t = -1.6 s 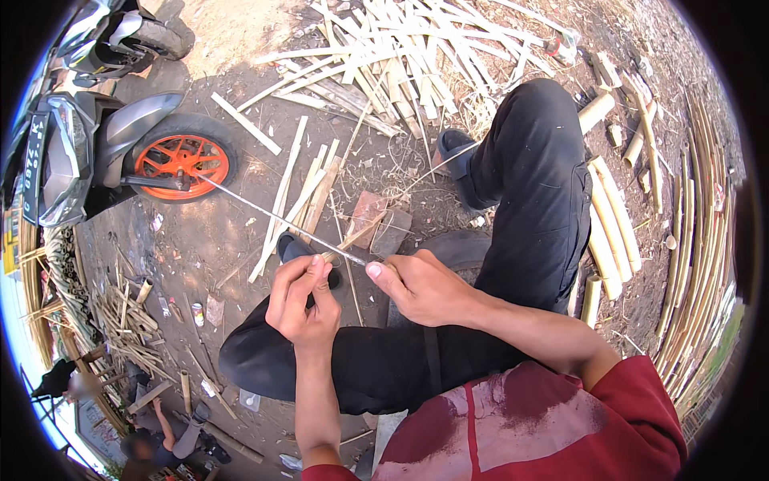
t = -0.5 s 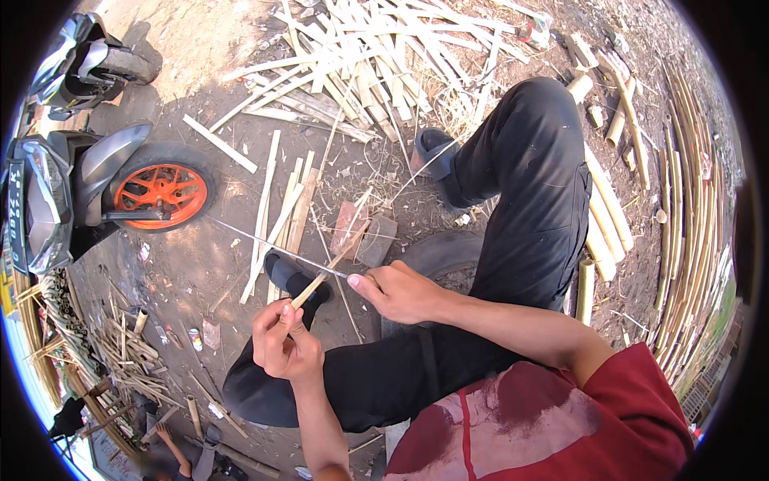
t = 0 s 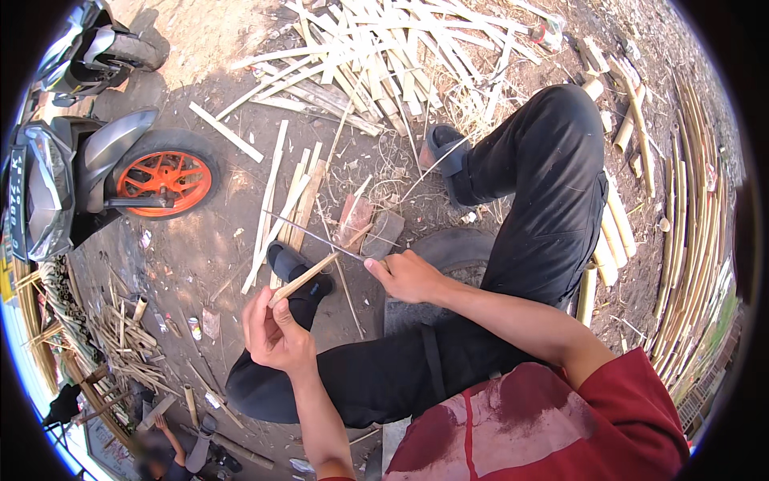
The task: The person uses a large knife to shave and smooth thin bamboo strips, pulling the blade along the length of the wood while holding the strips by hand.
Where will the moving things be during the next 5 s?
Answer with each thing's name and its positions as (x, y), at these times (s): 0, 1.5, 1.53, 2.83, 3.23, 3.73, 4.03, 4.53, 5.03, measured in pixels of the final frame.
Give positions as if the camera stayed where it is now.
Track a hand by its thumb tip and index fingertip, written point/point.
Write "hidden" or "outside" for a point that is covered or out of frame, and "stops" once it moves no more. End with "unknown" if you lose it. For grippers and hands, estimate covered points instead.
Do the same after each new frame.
large knife with wooden handle: (329, 244) (354, 256) (355, 257) (333, 262) (317, 263) (339, 244) (311, 266) (304, 263) (316, 257)
pale bamboo strip: (308, 275) (303, 293) (301, 297) (294, 300) (289, 299) (289, 300) (290, 296) (292, 281) (292, 276)
left hand: (278, 299)/(264, 287) (270, 320)/(261, 309) (269, 321)/(259, 310) (264, 321)/(252, 323) (260, 326)/(250, 328) (259, 336)/(251, 323) (244, 337)/(253, 332) (212, 316)/(245, 336) (207, 316)/(233, 329)
right hand: (367, 263)/(395, 282) (380, 271)/(403, 284) (379, 271)/(404, 284) (365, 270)/(391, 286) (354, 270)/(382, 284) (370, 253)/(394, 265) (353, 274)/(377, 283) (347, 271)/(372, 280) (352, 266)/(378, 275)

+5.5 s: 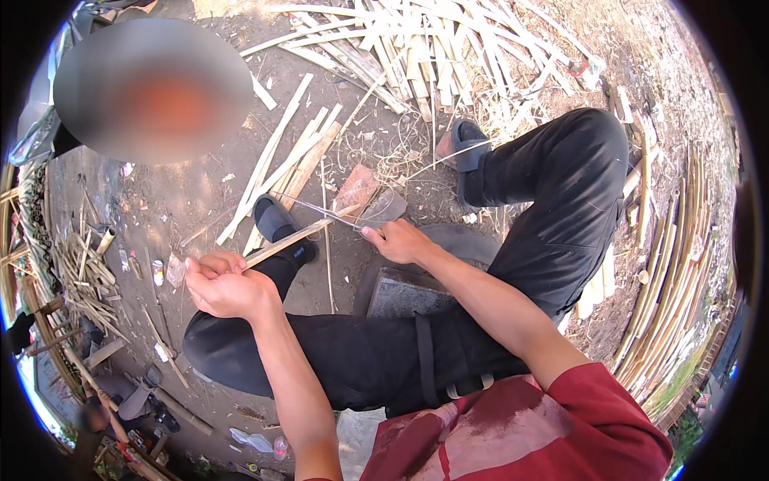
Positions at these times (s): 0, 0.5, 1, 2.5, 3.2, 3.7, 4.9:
large knife with wooden handle: (334, 216) (324, 223) (330, 227) (369, 219) (375, 220) (333, 225) (359, 213)
left hand: (183, 260)/(213, 280) (177, 258)/(203, 276) (171, 259)/(194, 274) (190, 255)/(211, 278) (193, 257)/(210, 280) (200, 261)/(212, 284) (227, 272)/(234, 291)
right hand: (363, 230)/(387, 246) (368, 234)/(388, 248) (369, 244)/(390, 264) (398, 232)/(417, 246) (397, 235)/(417, 252) (374, 247)/(394, 264) (380, 235)/(398, 259)

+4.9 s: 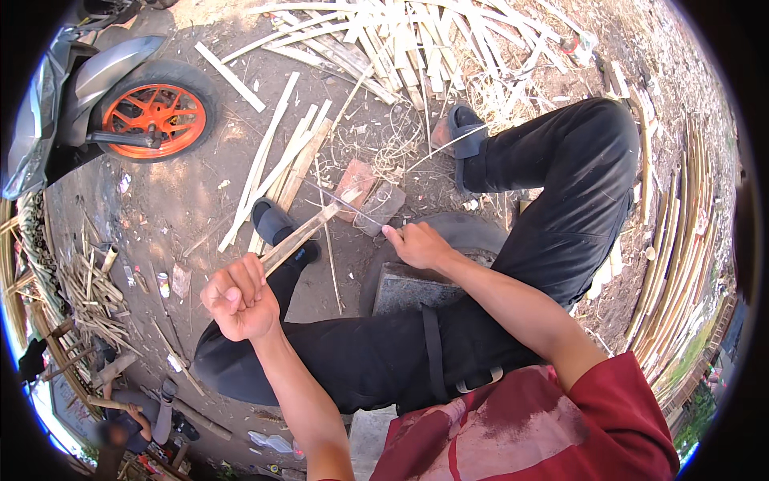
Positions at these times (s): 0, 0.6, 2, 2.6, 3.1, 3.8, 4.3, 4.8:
large knife with wooden handle: (356, 210) (367, 208) (330, 217) (417, 13) outside (549, 2) outside (351, 185)
pale bamboo strip: (300, 234) (299, 234) (309, 238) (255, 189) stops
weathered tan bamboo strip: (351, 72) (351, 72) (351, 72) (351, 72) (351, 72) (352, 75) (306, 132) (297, 229)
left hand: (224, 286)/(233, 304) (213, 291)/(221, 310) (260, 304)/(253, 312) (176, 286)/(187, 287) (336, 116)/(323, 116) (377, 105)/(374, 111) (269, 190)/(273, 186) (265, 229)/(261, 224)
right hand: (379, 232)/(400, 254) (392, 224)/(409, 239) (372, 235)/(398, 256) (480, 53)/(488, 124) (559, 29)/(531, 65) (598, 52)/(561, 73) (493, 28)/(490, 74) (387, 223)/(413, 247)

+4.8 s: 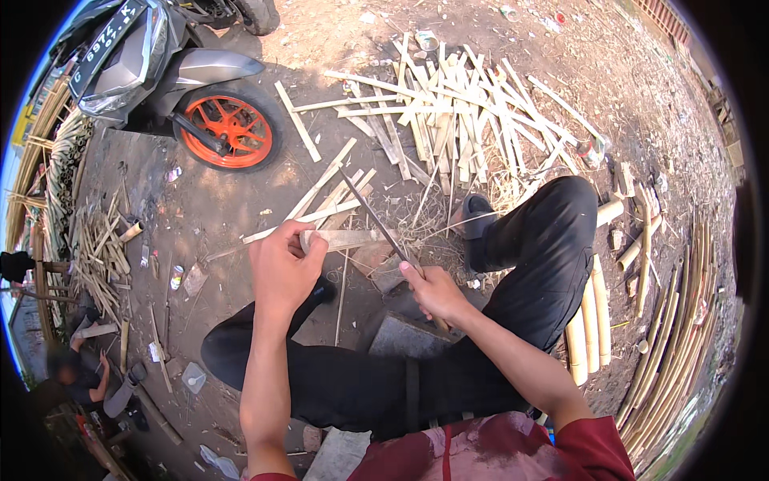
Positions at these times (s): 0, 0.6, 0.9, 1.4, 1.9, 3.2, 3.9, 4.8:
large knife with wooden handle: (384, 231) (401, 218) (385, 238) (396, 253) (380, 240) (381, 224) (378, 194) (359, 179)
weathered tan bamboo strip: (346, 238) (344, 211) (351, 215) (360, 225) (351, 222) (373, 199) (357, 211) (378, 248)
left hand: (319, 235)/(316, 232) (298, 170)/(307, 184) (314, 184)/(327, 197) (300, 193)/(316, 204) (297, 193)/(309, 206) (316, 161)/(325, 176) (315, 187)/(315, 188) (374, 259)/(372, 242)
right hand: (405, 265)/(420, 292) (401, 265)/(414, 277) (393, 274)/(406, 281) (404, 271)/(408, 266) (396, 273)/(398, 271) (395, 268)/(399, 274) (377, 256)/(380, 257) (394, 266)/(400, 283)

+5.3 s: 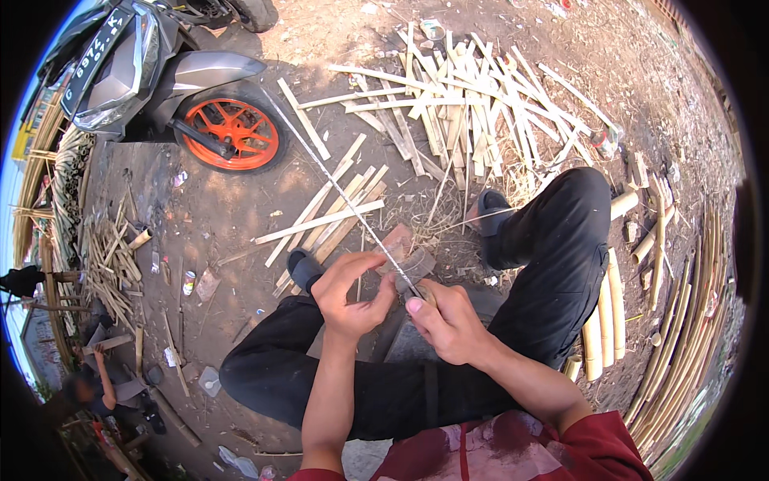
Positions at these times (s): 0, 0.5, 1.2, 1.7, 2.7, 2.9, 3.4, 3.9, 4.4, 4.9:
large knife with wooden handle: (358, 214) (340, 228) (361, 209) (359, 206) (357, 215) (356, 215) (357, 215) (362, 204) (363, 252) (407, 235)
weathered tan bamboo strip: (390, 267) (383, 266) (396, 272) (398, 273) (393, 270) (393, 269) (394, 265) (398, 258) (403, 250) (409, 241)
left hand: (388, 273)/(380, 259) (382, 280)/(386, 247) (402, 279)/(395, 263) (398, 278)/(395, 262) (393, 274)/(388, 261) (391, 273)/(386, 260) (390, 271)/(388, 257) (416, 168)/(410, 69) (386, 178)/(418, 132) (421, 207)/(415, 202)
right hand: (408, 302)/(415, 311) (404, 309)/(419, 318) (428, 293)/(438, 315) (426, 295)/(436, 320) (423, 292)/(438, 321) (422, 292)/(437, 322) (422, 289)/(440, 317) (425, 282)/(444, 311) (409, 291)/(432, 317) (423, 276)/(445, 276)

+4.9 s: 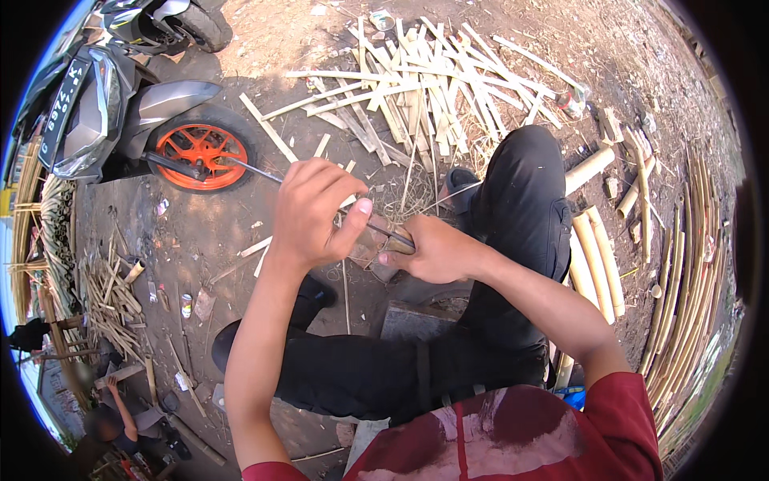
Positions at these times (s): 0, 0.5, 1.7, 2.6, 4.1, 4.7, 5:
large knife with wooden handle: (365, 224) (293, 178) (358, 233) (348, 232) (362, 244) (367, 249) (367, 251)
weathered tan bamboo strip: (361, 228) (373, 239) (347, 236) (342, 238) (343, 245) stops
left hand: (366, 195)/(361, 191) (370, 183)/(359, 197) (330, 206)/(335, 175) (328, 199)/(329, 228) (349, 224)/(349, 233) stops
right hand: (385, 260)/(410, 258) (384, 246)/(397, 244) (373, 266)/(386, 269) (371, 267)/(382, 263) (364, 250)/(376, 249) (373, 274)/(375, 273) (373, 275)/(379, 278)

